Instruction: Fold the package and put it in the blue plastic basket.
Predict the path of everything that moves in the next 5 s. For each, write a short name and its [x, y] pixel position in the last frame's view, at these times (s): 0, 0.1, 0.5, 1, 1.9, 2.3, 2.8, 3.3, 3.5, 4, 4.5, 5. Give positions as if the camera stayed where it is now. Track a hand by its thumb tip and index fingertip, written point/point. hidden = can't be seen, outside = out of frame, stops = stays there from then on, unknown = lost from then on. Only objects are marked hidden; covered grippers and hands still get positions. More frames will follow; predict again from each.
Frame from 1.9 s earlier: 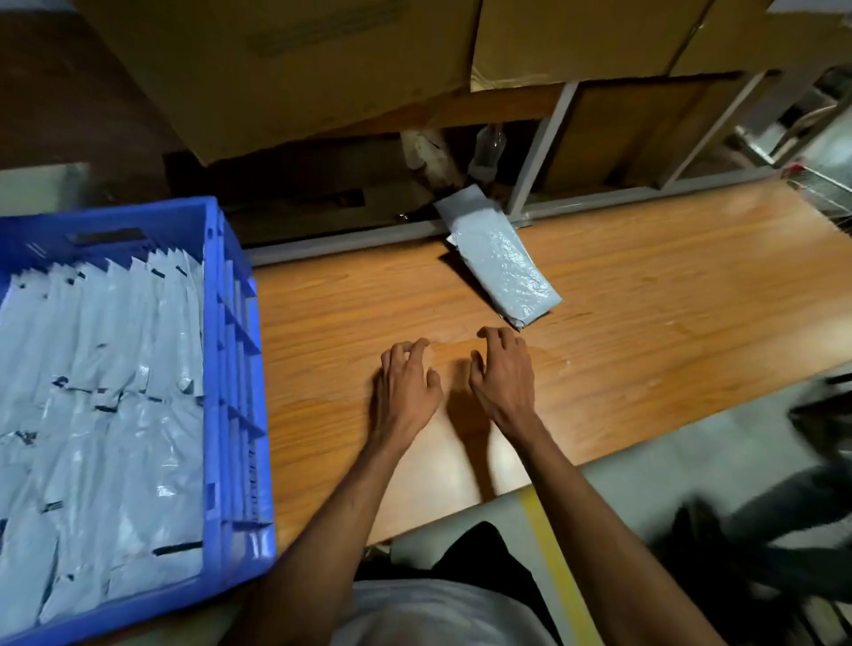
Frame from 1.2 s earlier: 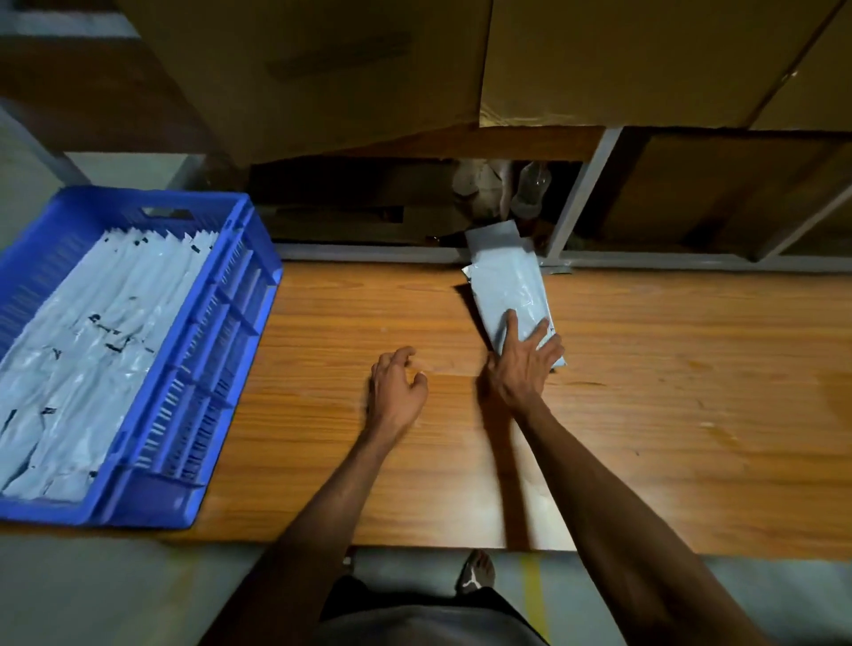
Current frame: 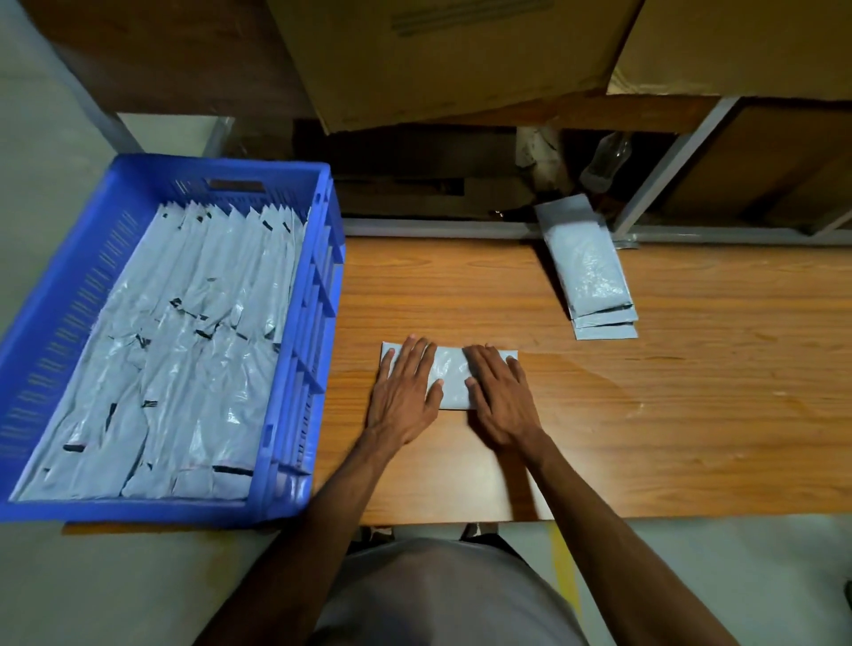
left hand: [438, 380]/[429, 344] [442, 378]/[429, 343] [442, 370]/[433, 340] [444, 371]/[436, 339] [457, 367]/[451, 336] [457, 366]/[449, 333] [429, 358]/[436, 337] [448, 372]/[442, 346] [452, 369]/[449, 339] [450, 369]/[446, 339] [450, 367]/[445, 335] [445, 372]/[457, 352]
right hand: [473, 377]/[472, 348] [470, 374]/[473, 345] [473, 372]/[477, 341] [470, 373]/[474, 341] [480, 368]/[481, 338] [479, 367]/[480, 338] [487, 362]/[488, 335] [480, 371]/[478, 347] [475, 371]/[476, 340] [475, 370]/[476, 338] [482, 365]/[478, 336] [480, 390]/[486, 366]

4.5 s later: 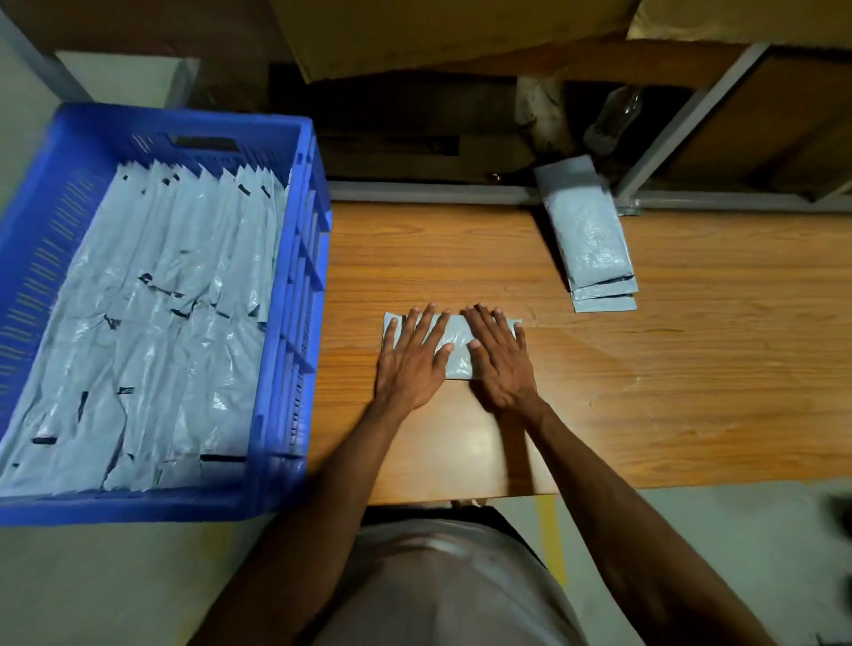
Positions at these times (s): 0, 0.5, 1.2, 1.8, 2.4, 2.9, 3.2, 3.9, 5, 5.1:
white plastic mailer package: [453, 346] [451, 370] [336, 369] [138, 373] [134, 383] [160, 396] [175, 398] [238, 393] [216, 403] [225, 402]
left hand: [446, 343]/[441, 309] [442, 350]/[455, 328] [290, 273]/[296, 198] [198, 373]/[214, 360] [202, 371]/[209, 361] [203, 374]/[213, 361] [196, 371]/[200, 358] [211, 344]/[264, 329] [225, 328]/[258, 334] [231, 326]/[248, 336]
right hand: [479, 341]/[476, 310] [478, 367]/[485, 341] [382, 339]/[396, 355] [204, 392]/[199, 397] [187, 402]/[187, 403] [208, 396]/[208, 401] [203, 400]/[213, 387] [237, 390]/[273, 387] [202, 367]/[248, 383] [214, 367]/[260, 378]

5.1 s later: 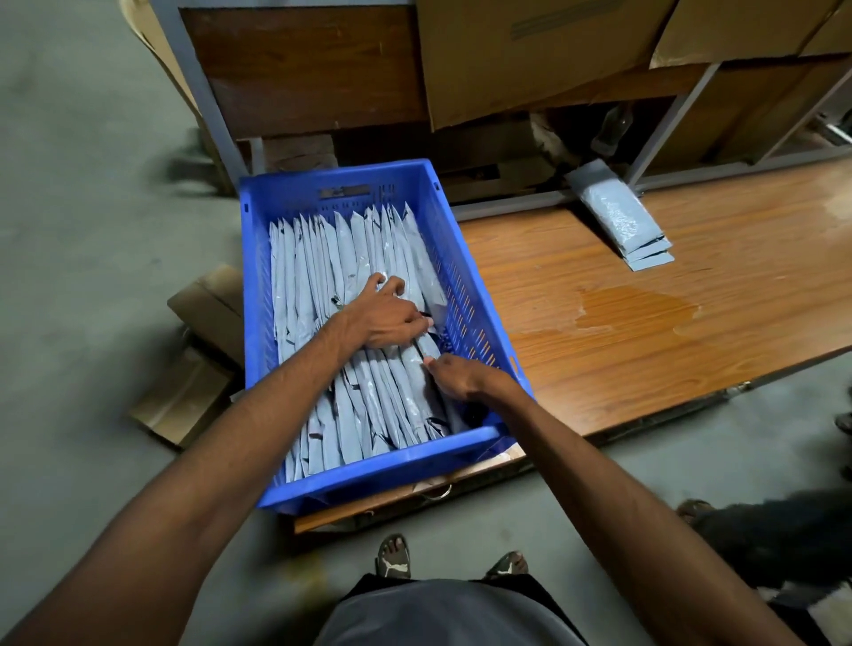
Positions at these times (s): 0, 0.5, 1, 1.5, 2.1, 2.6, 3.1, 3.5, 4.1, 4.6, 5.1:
white plastic mailer package: [618, 210] [618, 210] [618, 210] [615, 206] [586, 255] [576, 324] [570, 330] stops
left hand: [425, 319]/[415, 335] [420, 275]/[423, 254] [545, 232]/[531, 211] [593, 260]/[580, 246] [591, 268]/[584, 246] [574, 322]/[557, 305] [561, 321]/[541, 302] [558, 321]/[540, 301] [590, 315]/[570, 298] [583, 318]/[567, 294] [567, 325]/[562, 291]
right hand: [424, 352]/[440, 364] [450, 290]/[453, 285] [586, 220]/[585, 209] [622, 257]/[627, 236] [631, 299]/[624, 283] [624, 320]/[611, 310] [582, 316]/[569, 299] [578, 317]/[567, 296] [601, 314]/[591, 294] [599, 315]/[589, 293] [609, 312]/[588, 297]

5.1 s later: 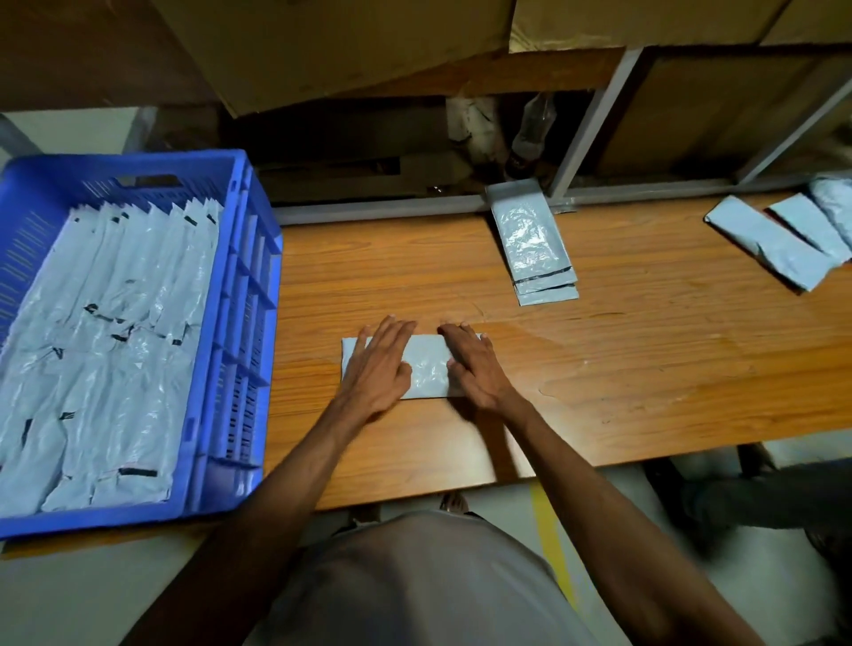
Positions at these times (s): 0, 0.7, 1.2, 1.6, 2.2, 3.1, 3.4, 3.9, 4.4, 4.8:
white plastic mailer package: [418, 366] [405, 318] [400, 355] [400, 355] [400, 356] [405, 357] [404, 359] [377, 348] [337, 307] [119, 338]
left hand: [404, 363]/[410, 321] [370, 339]/[379, 314] [387, 349]/[377, 325] [387, 354]/[380, 323] [412, 349]/[404, 320] [386, 357]/[372, 326] [382, 378]/[360, 332] [336, 326]/[331, 326] [230, 197]/[247, 206] [163, 337]/[185, 318]
right hand: [448, 356]/[447, 331] [449, 337]/[437, 311] [412, 350]/[414, 322] [415, 353]/[414, 322] [437, 344]/[436, 316] [438, 349]/[434, 321] [437, 350]/[431, 322] [394, 367]/[396, 339] [333, 292]/[346, 306] [103, 319]/[130, 331]

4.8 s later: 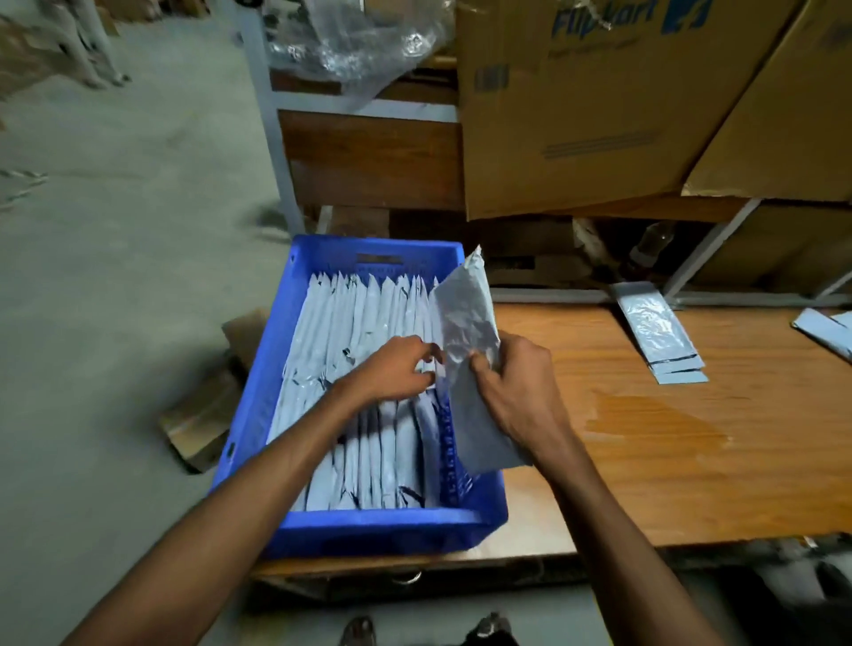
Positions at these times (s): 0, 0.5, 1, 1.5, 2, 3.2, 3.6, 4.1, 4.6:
white plastic mailer package: [477, 366] [432, 414] [433, 436] [430, 445] [436, 444] [430, 443] [425, 440] [433, 447] [433, 447]
left hand: [432, 377]/[439, 364] [411, 409]/[410, 403] [417, 384]/[451, 359] [418, 403]/[448, 404] [424, 396]/[450, 396] [381, 407]/[429, 385] [387, 406]/[415, 394] [406, 348]/[423, 331] [525, 328]/[535, 299]
right hand: [475, 351]/[479, 363] [425, 407]/[444, 412] [436, 438]/[441, 435] [423, 457]/[436, 458] [425, 468]/[442, 461] [415, 428]/[438, 411] [410, 436]/[429, 419] [441, 383]/[445, 367] [562, 336]/[570, 319]

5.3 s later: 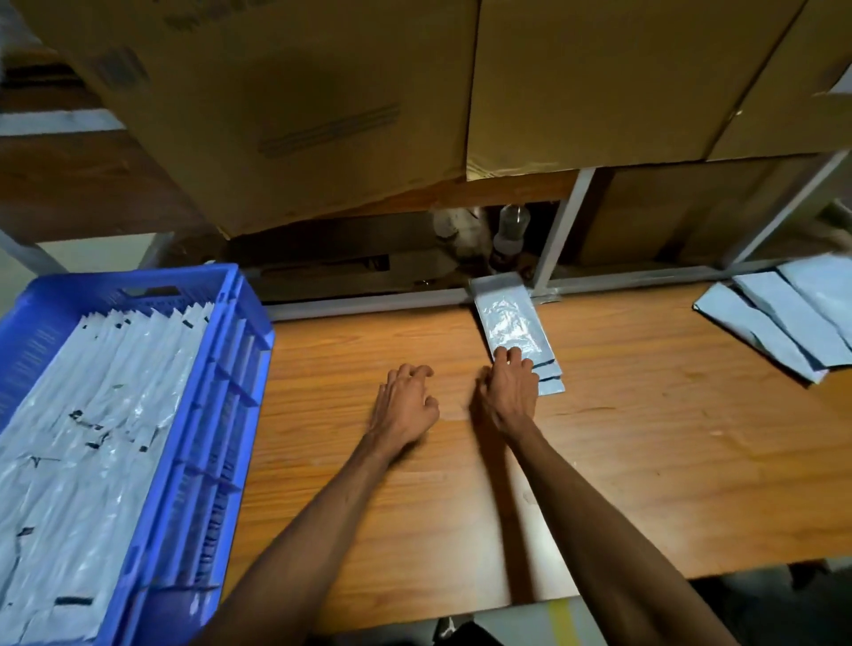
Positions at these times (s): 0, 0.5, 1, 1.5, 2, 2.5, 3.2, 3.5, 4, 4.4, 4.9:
white plastic mailer package: [511, 324] [472, 338] [413, 378] [396, 432] [394, 432] [394, 434] [397, 435] [397, 434] [392, 445] [389, 432] [391, 435]
left hand: [431, 400]/[429, 374] [420, 397]/[422, 368] [390, 360]/[393, 349] [380, 433]/[379, 402] [379, 438]/[378, 406] [379, 439]/[378, 406] [398, 433]/[395, 401] [395, 432]/[395, 400] [363, 425]/[375, 406] [359, 475]/[371, 449] [372, 448]/[368, 413]
right hand: [488, 378]/[500, 365] [495, 385]/[494, 380] [453, 353]/[455, 344] [410, 429]/[416, 399] [401, 439]/[404, 406] [400, 439]/[403, 406] [421, 432]/[427, 397] [420, 432]/[424, 399] [426, 420]/[420, 396] [428, 472]/[422, 441] [403, 444]/[404, 408]

